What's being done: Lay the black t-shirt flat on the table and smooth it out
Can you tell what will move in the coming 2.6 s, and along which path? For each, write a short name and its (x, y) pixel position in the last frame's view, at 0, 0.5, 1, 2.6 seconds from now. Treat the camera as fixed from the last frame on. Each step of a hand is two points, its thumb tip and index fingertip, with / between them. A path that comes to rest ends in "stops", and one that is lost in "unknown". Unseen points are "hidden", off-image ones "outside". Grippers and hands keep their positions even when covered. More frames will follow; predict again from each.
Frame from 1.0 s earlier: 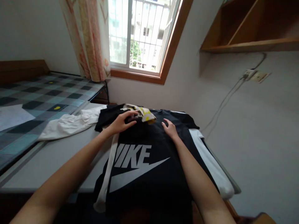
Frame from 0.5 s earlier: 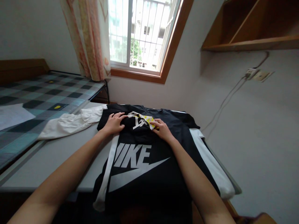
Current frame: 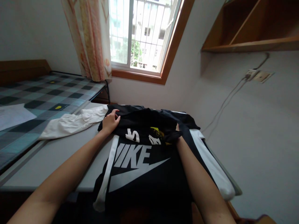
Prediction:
black t-shirt with white LIFE print: (143, 129) (145, 132) (143, 135) (140, 127)
left hand: (120, 116)/(120, 110) (136, 128)/(139, 122) (135, 123)/(135, 121) (122, 117)/(124, 113)
right hand: (166, 117)/(165, 118) (158, 121)/(157, 124) (148, 137)/(143, 124) (162, 118)/(163, 114)

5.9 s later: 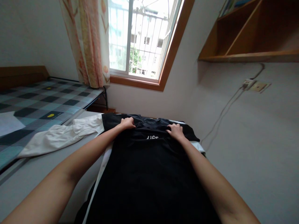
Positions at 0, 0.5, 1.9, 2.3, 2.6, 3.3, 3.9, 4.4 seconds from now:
black t-shirt with white LIFE print: (150, 168) (150, 169) (144, 156) (146, 157) (149, 159) (150, 166) (151, 171) (151, 175)
left hand: (135, 127)/(133, 126) (133, 128)/(129, 128) (123, 111)/(121, 111) (130, 123)/(130, 120) (136, 144)/(137, 136) (120, 157)/(112, 156) (112, 180)/(116, 156) (108, 186)/(112, 169)
right hand: (167, 130)/(167, 126) (173, 133)/(172, 133) (164, 121)/(165, 117) (166, 128)/(170, 122) (170, 131)/(170, 130) (179, 151)/(187, 156) (188, 162)/(188, 159) (200, 193)/(195, 167)

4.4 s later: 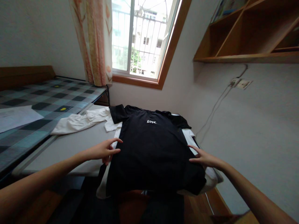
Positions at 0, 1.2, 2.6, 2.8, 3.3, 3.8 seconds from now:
left hand: (121, 151)/(122, 145) (117, 108)/(111, 103) (134, 121)/(133, 117) (134, 121)/(133, 117) (134, 121)/(133, 117) (139, 124)/(137, 118)
right hand: (188, 161)/(186, 147) (165, 138)/(164, 138) (179, 121)/(182, 120) (180, 115)/(181, 115) (176, 120)/(178, 117) (158, 122)/(161, 120)

